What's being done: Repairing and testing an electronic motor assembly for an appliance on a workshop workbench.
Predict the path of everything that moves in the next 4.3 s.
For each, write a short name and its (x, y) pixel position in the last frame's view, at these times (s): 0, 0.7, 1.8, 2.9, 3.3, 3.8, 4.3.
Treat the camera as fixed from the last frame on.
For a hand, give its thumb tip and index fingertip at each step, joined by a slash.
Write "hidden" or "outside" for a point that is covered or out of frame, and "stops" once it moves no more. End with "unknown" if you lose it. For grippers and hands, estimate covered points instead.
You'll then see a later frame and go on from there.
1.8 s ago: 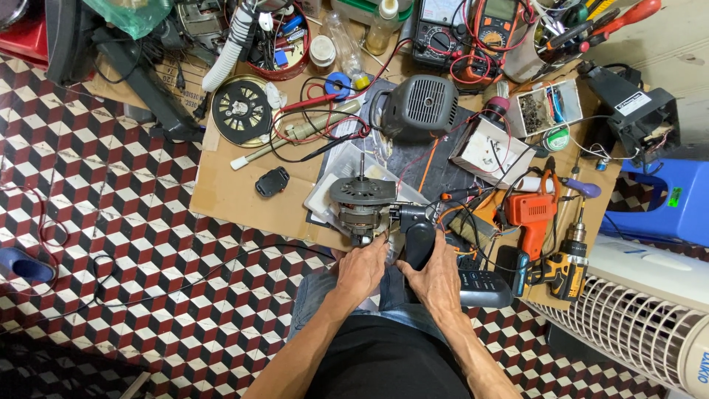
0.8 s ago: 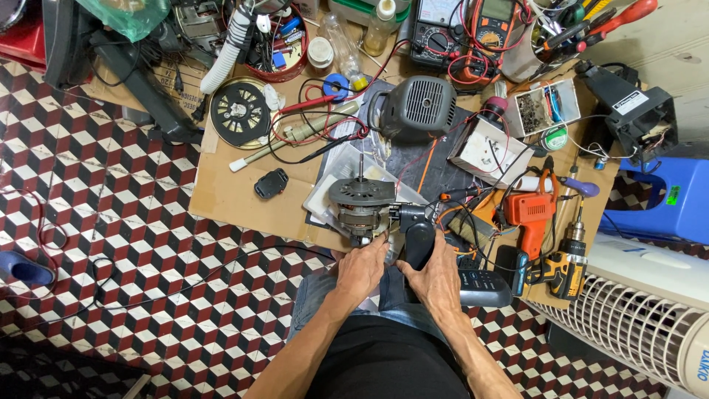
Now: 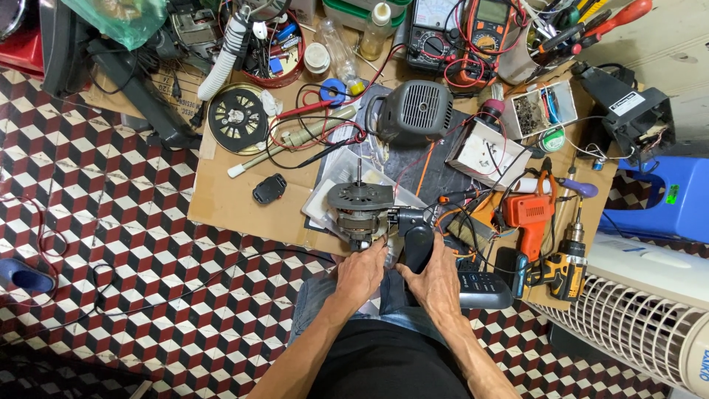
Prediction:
black fan stand with button panel: (441, 275) (442, 277) (507, 252) (514, 151) (527, 162) (520, 166) (520, 166)
black plastic swivel joint with metal link: (408, 215) (409, 216) (422, 206) (448, 134) (460, 139) (469, 132) (469, 132)
left hand: (385, 250)/(384, 238) (385, 250)/(385, 238) (479, 223)/(462, 199) (402, 278)/(376, 265) (388, 271)/(359, 259) (382, 224)/(329, 200) (376, 212)/(338, 203)
right hand: (396, 269)/(438, 230) (398, 270)/(440, 231) (490, 282)/(504, 216) (493, 181)/(505, 136) (501, 200)/(507, 170) (476, 282)/(475, 265) (464, 300)/(468, 287)

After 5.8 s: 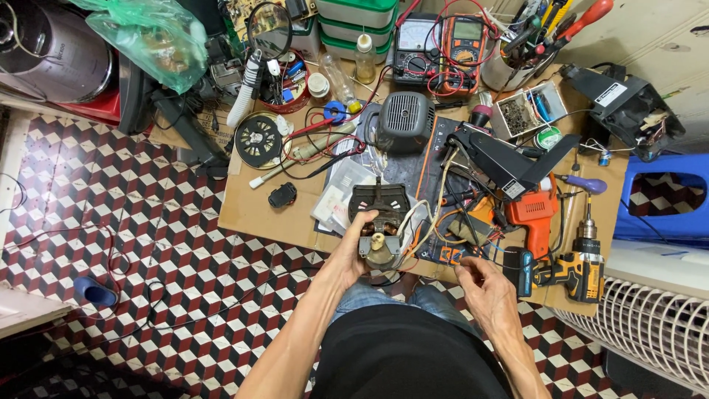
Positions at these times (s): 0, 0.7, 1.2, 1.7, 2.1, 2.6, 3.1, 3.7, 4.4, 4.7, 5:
grey metal fan motor: (379, 219) (365, 207) (363, 205) (355, 187) (354, 188) (343, 193) (345, 199) (356, 195) (366, 194) stops
black fan stand with red knob: (622, 105) (622, 105) (622, 105) (622, 105) (622, 105) (615, 87) (599, 108) (681, 109) (687, 115) (676, 119) (674, 126)
left hand: (373, 212)/(389, 226) (384, 223)/(341, 198) (383, 221)/(341, 198) (377, 201)/(331, 184) (377, 200)/(333, 186) (370, 200)/(337, 176) (370, 205)/(338, 180) (382, 205)/(344, 184) (395, 200)/(344, 189) stops
right hand: (459, 269)/(463, 265) (426, 224)/(431, 206) (414, 222)/(421, 208) (445, 240)/(453, 230) (492, 250)/(492, 244) (641, 61)/(661, 52) (585, 90)/(599, 92) (611, 128)/(649, 70) (604, 147)/(636, 88) (598, 152)/(629, 93) (593, 154)/(626, 97)

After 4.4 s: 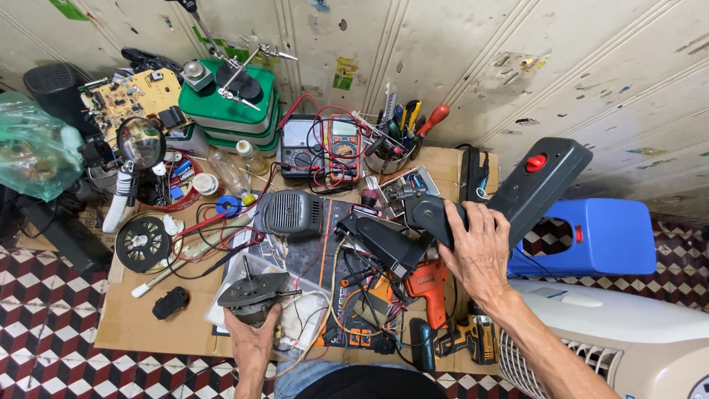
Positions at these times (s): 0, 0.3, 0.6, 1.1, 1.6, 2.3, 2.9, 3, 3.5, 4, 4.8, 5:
black fan stand with button panel: (388, 243) (388, 243) (388, 243) (388, 243) (388, 243) (388, 243) (398, 257) (398, 262) (413, 295) (411, 299) (418, 296) (421, 299)
black fan stand with red knob: (498, 216) (493, 219) (494, 224) (482, 220) (471, 207) (463, 191) (461, 204) stops
black plastic swivel joint with metal link: (346, 224) (346, 224) (346, 224) (346, 224) (346, 224) (346, 224) (351, 239) (353, 245) (355, 277) (355, 289) stops
left hand: (279, 306)/(226, 299) (277, 307)/(224, 301) (278, 307)/(223, 303) (278, 306)/(224, 302) (276, 305)/(225, 297) (273, 313)/(220, 306) (335, 247)/(326, 239) (338, 251)/(331, 243) (351, 292)/(352, 292) (349, 294)/(361, 312) (340, 297)/(360, 307) (343, 297)/(363, 306)
right hand: (443, 247)/(448, 203) (441, 251)/(446, 206) (440, 251)/(448, 206) (431, 249)/(441, 204) (429, 226)/(441, 185) (435, 212)/(440, 181) (371, 273)/(387, 238) (370, 282)/(390, 241) (376, 310)/(399, 265) (378, 324)/(398, 277) (396, 308)/(414, 267) (398, 312)/(411, 274)

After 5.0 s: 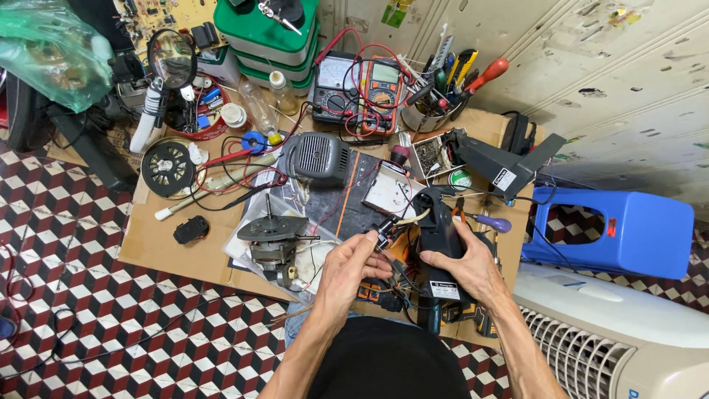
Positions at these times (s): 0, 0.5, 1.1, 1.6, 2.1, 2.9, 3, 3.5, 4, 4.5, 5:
black fan stand with button panel: (442, 253) (453, 261) (450, 251) (452, 254) (434, 263) (435, 264) (431, 265) (425, 260) (412, 260) (406, 259) (404, 259)
black plastic swivel joint with metal link: (383, 234) (383, 220) (387, 246) (366, 228) (340, 169) (376, 191) (377, 194) (371, 199) (359, 201) stops
left hand: (371, 234)/(389, 247) (371, 234)/(383, 235) (370, 261)/(387, 239) (352, 240)/(373, 213) (346, 183)/(360, 177) (401, 193)/(407, 182) (404, 196)/(410, 186) (398, 199)/(400, 193) (386, 200)/(385, 198) (380, 200)/(385, 191) (376, 198)/(376, 198)
right hand: (422, 259)/(439, 225) (441, 258)/(439, 237) (438, 251)/(435, 232) (439, 249)/(438, 225) (423, 261)/(421, 238) (425, 269)/(422, 227) (423, 272)/(421, 226) (412, 269)/(413, 229) (399, 268)/(407, 227) (391, 267)/(402, 229) (389, 266)/(399, 231)

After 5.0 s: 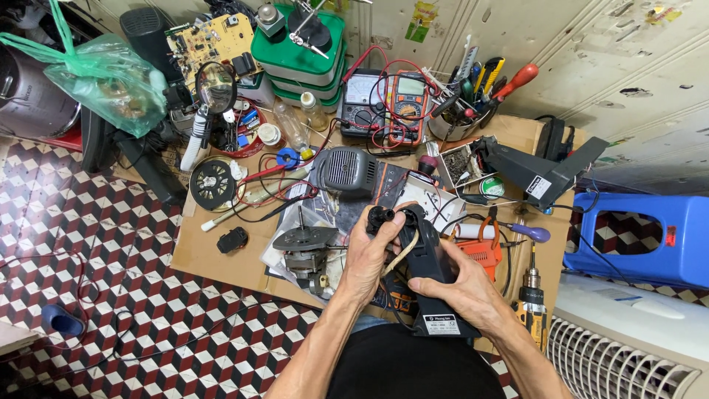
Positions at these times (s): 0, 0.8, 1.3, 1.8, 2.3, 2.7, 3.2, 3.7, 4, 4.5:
black fan stand with button panel: (430, 276) (428, 277) (425, 279) (419, 284) (417, 288) (415, 288) (411, 289) stops
black plastic swivel joint with metal link: (379, 219) (377, 220) (379, 220) (391, 231) (392, 229) (391, 230) stops
left hand: (399, 216)/(400, 215) (398, 215)/(394, 222) (398, 217)/(396, 218) (411, 232)/(409, 219) (410, 230)/(406, 221) (410, 233)/(405, 224) (407, 237)/(403, 227) stops
right hand: (413, 283)/(425, 247) (411, 285)/(425, 246) (411, 286)/(420, 253) (421, 273)/(425, 232) (425, 232)/(421, 219) (421, 234)/(419, 223) (418, 237)/(414, 226) stops

